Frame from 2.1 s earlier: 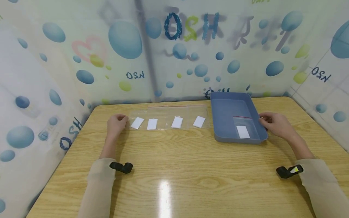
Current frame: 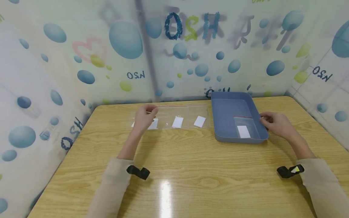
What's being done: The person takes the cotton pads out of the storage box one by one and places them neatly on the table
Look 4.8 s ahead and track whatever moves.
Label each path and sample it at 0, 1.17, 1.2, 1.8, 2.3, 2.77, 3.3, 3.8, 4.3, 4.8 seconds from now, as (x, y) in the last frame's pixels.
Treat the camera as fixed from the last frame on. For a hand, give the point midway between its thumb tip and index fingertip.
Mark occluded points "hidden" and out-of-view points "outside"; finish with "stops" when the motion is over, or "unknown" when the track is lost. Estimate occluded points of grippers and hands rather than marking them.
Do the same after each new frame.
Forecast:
left hand: (154, 108) (177, 108) (178, 108) (194, 108) (208, 109) (220, 114) (229, 118) (232, 120) (232, 126) (233, 127)

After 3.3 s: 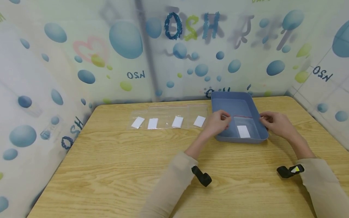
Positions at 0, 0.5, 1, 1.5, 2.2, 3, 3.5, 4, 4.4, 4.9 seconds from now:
clear zip bag with white cotton pad: (244, 128) (244, 128) (244, 128) (246, 128) (245, 127) (245, 124) (245, 120) (241, 119) (234, 118) (225, 119)
left hand: (228, 118) (231, 120) (231, 126) (232, 127) (235, 124) (235, 119) (235, 116) (230, 115) (223, 115) (214, 117)

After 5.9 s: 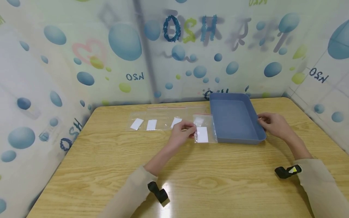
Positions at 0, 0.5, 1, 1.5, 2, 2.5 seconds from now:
clear zip bag with white cotton pad: (204, 130) (197, 135) (194, 142) (195, 144) stops
left hand: (193, 128) (186, 133) (184, 140) stops

